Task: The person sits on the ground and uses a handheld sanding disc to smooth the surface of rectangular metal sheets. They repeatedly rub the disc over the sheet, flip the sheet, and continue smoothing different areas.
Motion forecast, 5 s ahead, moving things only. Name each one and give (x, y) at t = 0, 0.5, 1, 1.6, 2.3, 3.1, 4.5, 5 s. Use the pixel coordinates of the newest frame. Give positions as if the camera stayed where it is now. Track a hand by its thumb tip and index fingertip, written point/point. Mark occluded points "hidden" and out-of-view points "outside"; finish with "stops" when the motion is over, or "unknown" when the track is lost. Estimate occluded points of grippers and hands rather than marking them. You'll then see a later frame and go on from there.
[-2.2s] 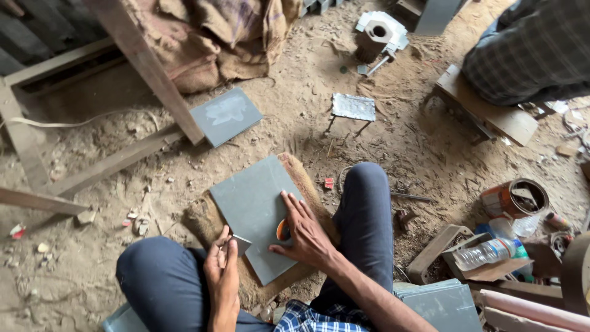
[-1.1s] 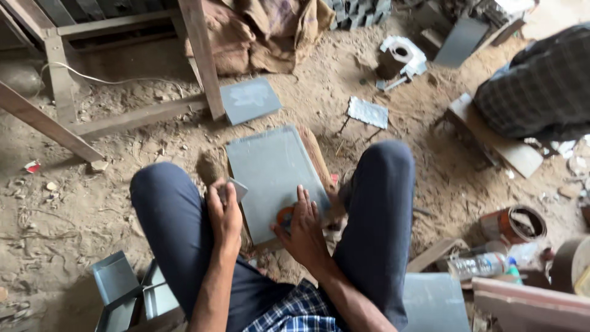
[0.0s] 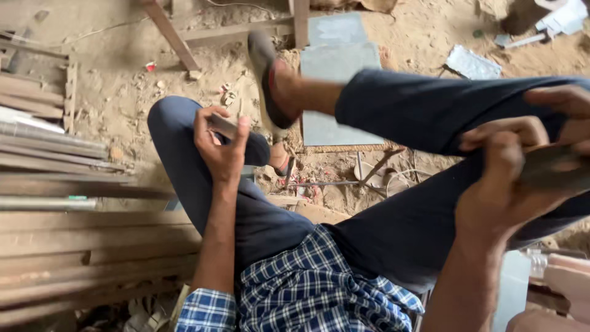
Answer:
large grey rectangular metal sheet: (352, 99) (342, 83) (342, 65) (335, 65) (342, 39) (326, 32) stops
orange and blue sanding disc: (556, 170) (372, 83) (318, 78) (338, 69) (352, 53) (336, 49) stops
small square metal piece: (223, 126) (249, 125) (279, 122) (328, 74) (319, 65) (318, 74) stops
left hand: (245, 119)/(225, 116) (253, 111)/(241, 120) (293, 130)/(275, 137) (329, 101)/(321, 74) (315, 88)/(309, 65) (301, 94)/(300, 76) outside (389, 10)/outside
right hand: (500, 132)/(514, 113) (363, 93)/(374, 73) (307, 96)/(333, 63) (329, 91)/(346, 62) (337, 90)/(364, 33) (340, 84)/(336, 43) (346, 79)/(346, 70) (344, 85)/(343, 70)

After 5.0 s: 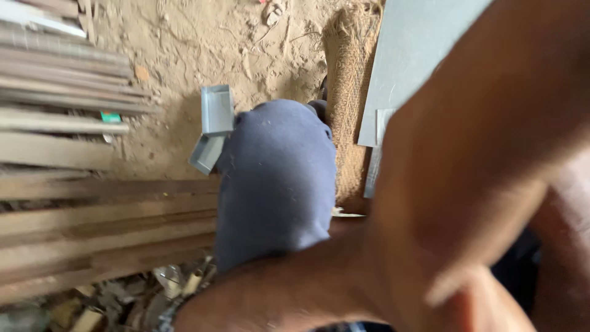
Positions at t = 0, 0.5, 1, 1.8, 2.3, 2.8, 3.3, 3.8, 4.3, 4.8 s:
small square metal piece: (389, 127) (389, 127) (396, 125) (405, 122) (397, 118) (399, 116) (400, 116) (397, 116) (396, 120) (392, 121)
left hand: outside outside (390, 88)/(366, 77) (368, 98)/(361, 62) (377, 93)/(362, 50) (379, 91)/(362, 57) (379, 90)/(363, 55) (375, 93)/(360, 55) (375, 92)/(363, 61) (365, 86)/(362, 66)
right hand: (438, 149)/(451, 109) (444, 155)/(467, 101) (430, 153)/(517, 31) (413, 147)/(424, 82) (395, 138)/(402, 98) (387, 142)/(403, 97) (387, 143)/(403, 95) (394, 150)/(408, 95) stops

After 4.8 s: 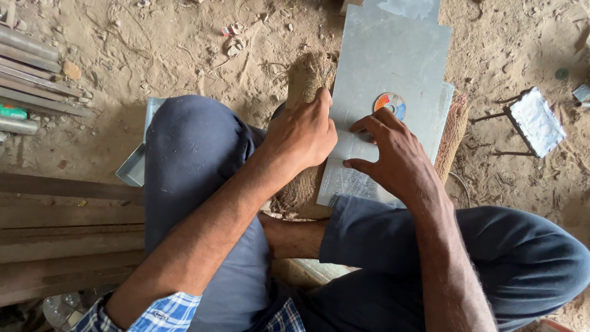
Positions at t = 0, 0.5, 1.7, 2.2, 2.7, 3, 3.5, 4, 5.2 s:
orange and blue sanding disc: (389, 107) (389, 107) (392, 118) (366, 161) (368, 151) (366, 163) (367, 145) (364, 166) (367, 134)
left hand: (324, 119)/(321, 104) (327, 118)/(324, 105) (323, 179)/(324, 172) (332, 186)/(327, 175) (329, 188)/(322, 183) (329, 188)/(320, 184) (325, 194)/(320, 192) (326, 193)/(321, 183) (327, 193)/(324, 186)
right hand: (345, 168)/(354, 131) (346, 167)/(354, 131) (382, 129)/(403, 105) (359, 149)/(367, 175) (361, 138)/(371, 166) (358, 148)/(367, 173) (358, 143)/(369, 166) (357, 154)/(365, 174) (361, 131)/(367, 151)

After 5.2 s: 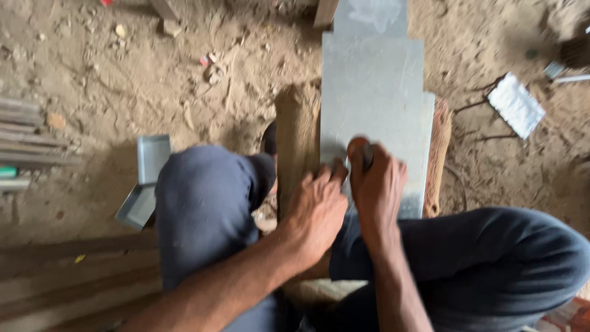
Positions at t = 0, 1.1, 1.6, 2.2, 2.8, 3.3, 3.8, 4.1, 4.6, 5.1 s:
orange and blue sanding disc: (360, 153) (361, 161) (359, 182) (362, 140) (361, 152) (324, 157) (328, 155) (331, 154) (350, 152) (436, 77)
small square metal piece: (334, 168) (332, 168) (333, 169) (332, 168) (329, 168) (321, 175) (327, 172) (329, 170) (332, 167) (323, 172)
left hand: (331, 212)/(327, 206) (326, 215)/(321, 208) (329, 216)/(331, 200) (311, 203)/(325, 169) (323, 216)/(327, 210) (321, 208)/(324, 194) (325, 218)/(322, 210) (327, 216)/(330, 216) (335, 212)/(329, 209) (315, 200)/(323, 174)
right hand: (354, 152)/(363, 169) (353, 159)/(363, 174) (356, 172)/(367, 178) (355, 145)/(351, 138) (345, 161)/(340, 150) (329, 168)/(325, 159) (332, 167)/(329, 159) (333, 164)/(327, 154) (342, 158)/(339, 151) (430, 81)/(434, 83)

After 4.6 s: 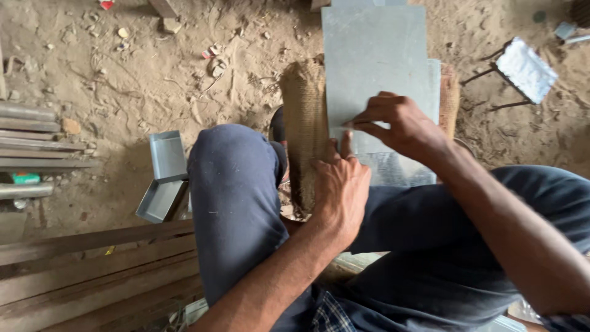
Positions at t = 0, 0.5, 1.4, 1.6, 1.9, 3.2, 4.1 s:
orange and blue sanding disc: (360, 123) (441, 36) (457, 37) (457, 37) (455, 39) (384, 96) (345, 126)
left hand: (350, 182)/(344, 180) (329, 173)/(335, 147) (346, 180)/(346, 139) (340, 158)/(320, 126) (353, 152)/(326, 128) (362, 170)/(355, 146) (362, 183)/(348, 146)
right hand: (352, 129)/(349, 123) (436, 41)/(440, 42) (454, 60)/(457, 49) (456, 66)/(458, 52) (452, 70)/(455, 51) (378, 99)/(377, 95) (343, 134)/(338, 125)

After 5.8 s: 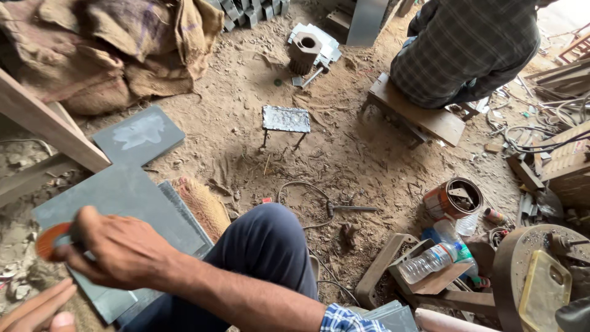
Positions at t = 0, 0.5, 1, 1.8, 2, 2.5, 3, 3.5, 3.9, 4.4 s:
large grey rectangular metal sheet: (115, 231) (113, 228) (118, 234) (127, 205) (130, 207) (155, 207) (154, 210) (157, 204) (157, 203) (168, 200)
orange and blue sanding disc: (63, 242) (116, 183) (111, 182) (106, 220) (101, 222) (111, 200) (110, 195) (123, 193) (111, 202) (116, 193)
right hand: (60, 249)/(91, 237) (88, 203)/(133, 194) (93, 206)/(125, 179) (102, 244)/(94, 200) (101, 224)/(80, 191) (92, 236)/(107, 168) (90, 214)/(92, 165) (105, 218)/(109, 160) (96, 226)/(88, 185) (103, 211)/(101, 173)

